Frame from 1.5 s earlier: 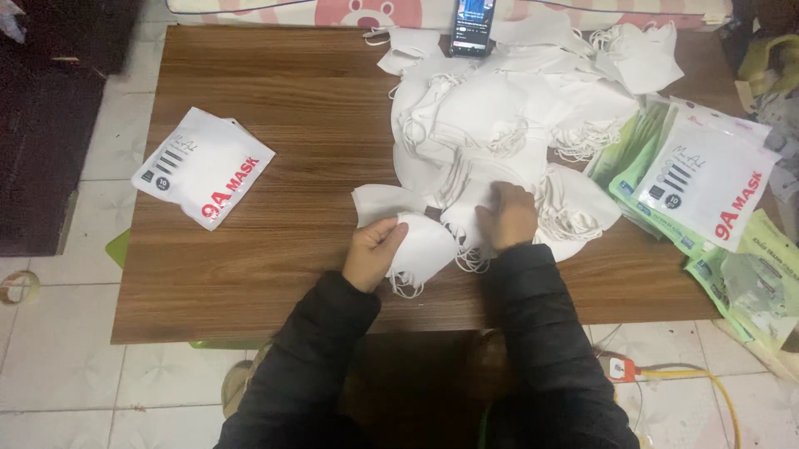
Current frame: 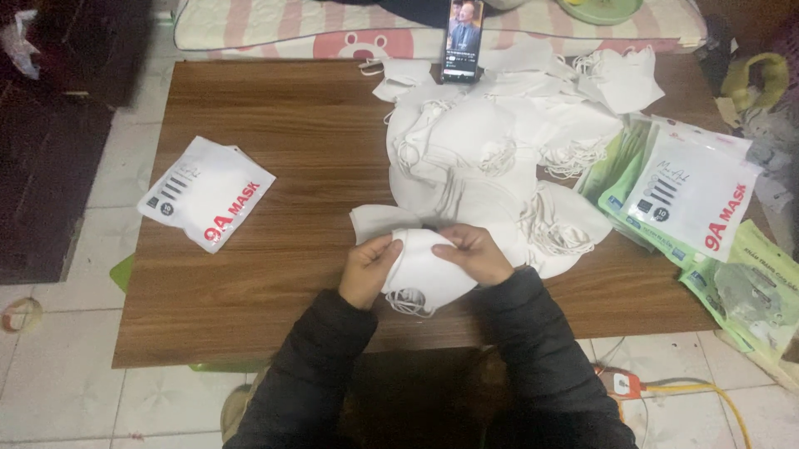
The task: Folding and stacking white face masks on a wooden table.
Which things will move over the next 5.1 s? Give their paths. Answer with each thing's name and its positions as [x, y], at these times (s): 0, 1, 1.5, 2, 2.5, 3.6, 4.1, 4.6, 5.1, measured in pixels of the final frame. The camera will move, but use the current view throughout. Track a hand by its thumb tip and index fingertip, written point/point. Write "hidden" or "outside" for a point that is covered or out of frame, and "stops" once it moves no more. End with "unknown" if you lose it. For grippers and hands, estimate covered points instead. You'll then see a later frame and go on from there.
white face mask: hidden hidden [472, 231] [473, 233] [474, 228] [426, 272] stops
right hand: [427, 248]/[428, 235] [423, 251]/[427, 245] [477, 228]/[488, 206] [479, 225]/[486, 209] [482, 217]/[495, 199] [428, 253]/[431, 247] [427, 252]/[431, 248] [476, 218]/[489, 197] [489, 216]/[494, 205]

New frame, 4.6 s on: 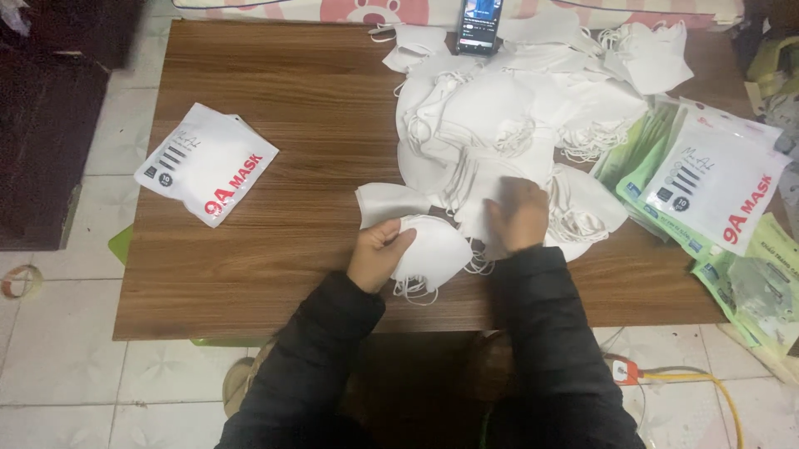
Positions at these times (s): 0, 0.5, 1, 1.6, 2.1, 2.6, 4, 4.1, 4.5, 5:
white face mask: [484, 212] [486, 214] [494, 207] [437, 249] [431, 253] [429, 252] [436, 251] [433, 250] [422, 244] hidden
white face mask: hidden hidden hidden hidden hidden hidden [492, 217] [492, 218] [487, 231] [446, 260]
left hand: [419, 232]/[421, 221] [418, 230]/[420, 221] [413, 228]/[416, 220] [416, 229]/[418, 219] [415, 226]/[419, 220] [431, 237]/[428, 220] [419, 243]/[428, 222] [418, 243]/[427, 223] [419, 229]/[419, 216] [427, 240]/[433, 234]
right hand: [490, 200]/[505, 179] [503, 198]/[509, 187] [523, 181]/[529, 177] [445, 224]/[449, 216] [435, 228]/[439, 221] [435, 226]/[439, 218] [509, 222]/[520, 201] [507, 216]/[514, 202] [495, 206]/[499, 201] [444, 229]/[445, 227]

